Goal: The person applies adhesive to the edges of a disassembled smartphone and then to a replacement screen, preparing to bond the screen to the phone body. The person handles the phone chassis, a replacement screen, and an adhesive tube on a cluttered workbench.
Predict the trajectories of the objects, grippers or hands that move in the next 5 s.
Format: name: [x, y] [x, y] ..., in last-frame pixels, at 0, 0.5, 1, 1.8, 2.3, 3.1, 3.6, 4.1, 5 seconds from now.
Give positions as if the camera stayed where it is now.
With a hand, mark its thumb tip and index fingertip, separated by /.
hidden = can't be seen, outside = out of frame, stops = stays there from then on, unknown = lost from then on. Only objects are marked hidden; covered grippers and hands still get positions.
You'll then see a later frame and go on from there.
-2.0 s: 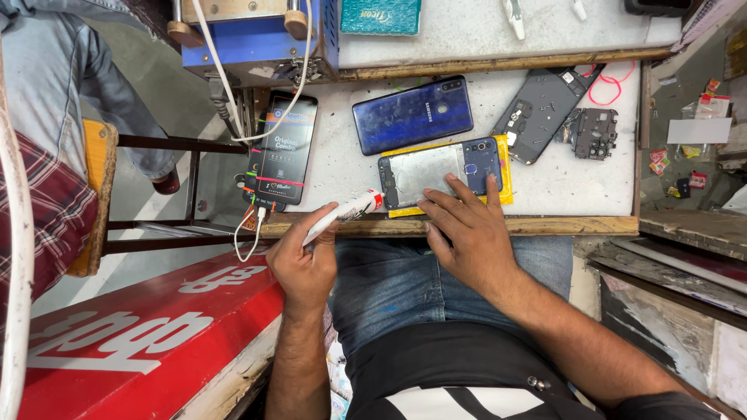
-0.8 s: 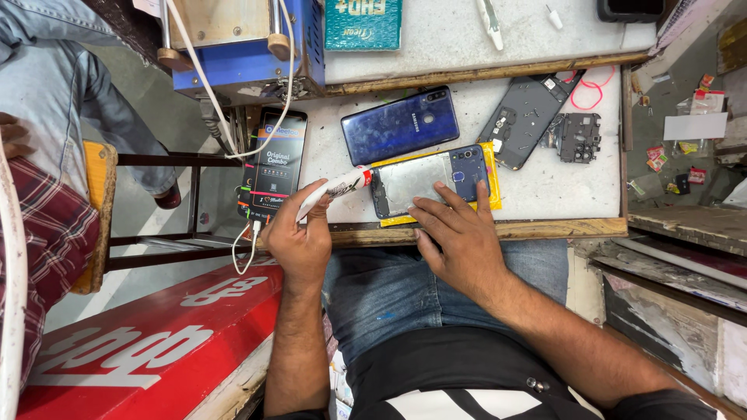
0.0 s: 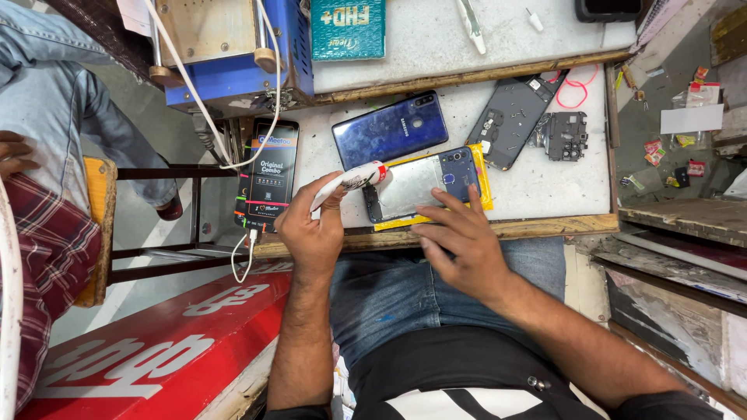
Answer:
white adhesive tube with red band: [349, 182] [366, 173] [390, 164] [416, 156] [435, 154] [444, 177] [439, 194] [434, 205] [431, 211]
left hand: [340, 185]/[334, 173] [359, 175]/[354, 163] [384, 165]/[377, 153] [412, 157]/[408, 144] [427, 158]/[427, 143] [434, 180]/[432, 164] [429, 196]/[435, 181] [424, 206]/[426, 191] [416, 212]/[422, 197]
right hand: [426, 239]/[418, 227] [523, 204]/[518, 199] [534, 209]/[525, 223] [532, 201]/[519, 200] [538, 203]/[524, 196] [537, 202]/[524, 197] [536, 203]/[523, 196] [534, 204]/[521, 198] [529, 203]/[516, 198]

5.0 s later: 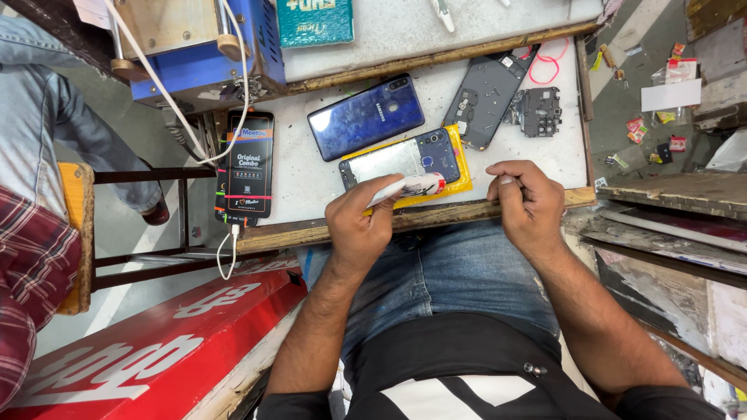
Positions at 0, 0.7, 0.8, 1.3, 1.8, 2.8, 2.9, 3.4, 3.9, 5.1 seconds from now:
white adhesive tube with red band: [407, 187] [381, 198] [379, 199] [361, 209] [335, 218] [309, 223] [308, 222] [303, 211] [290, 187] [297, 191]
left hand: [394, 189]/[397, 173] [372, 201]/[370, 187] [371, 202]/[368, 189] [352, 210]/[346, 198] [325, 220]/[319, 208] [299, 226]/[292, 214] [298, 225]/[292, 213] [294, 213]/[287, 202] [284, 193]/[274, 182] [291, 199]/[283, 188]
right hand: [506, 175]/[493, 170] [501, 177]/[486, 170] [500, 176]/[487, 170] [502, 173]/[487, 164] [499, 166]/[483, 160] [435, 179]/[431, 149] [441, 175]/[439, 149] [457, 198]/[462, 193] [453, 205]/[461, 203] [394, 118]/[387, 71]

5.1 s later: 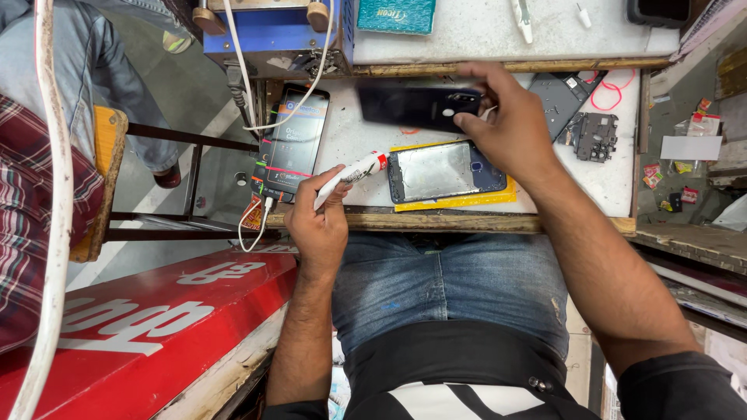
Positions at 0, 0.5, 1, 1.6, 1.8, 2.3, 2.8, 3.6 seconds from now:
white adhesive tube with red band: [350, 175] [348, 175] [356, 142] [351, 140] [351, 140] [351, 140] [351, 140] [520, 118]
blue Samsung phone back cover: [420, 106] [529, 99] [527, 156] [454, 193] [455, 171] [456, 167] stops
left hand: [343, 182]/[336, 169] [338, 180]/[334, 168] [344, 185]/[365, 143] [441, 234]/[449, 184] [442, 210]/[453, 160] [444, 206]/[454, 158] [423, 170]/[415, 136] [464, 170]/[458, 149]
right hand: [459, 120]/[464, 72] [567, 138]/[586, 110] [574, 184]/[582, 146] [527, 196]/[521, 163] [546, 181]/[543, 159] [497, 195]/[499, 170] [502, 186]/[502, 171] [521, 112]/[502, 109]

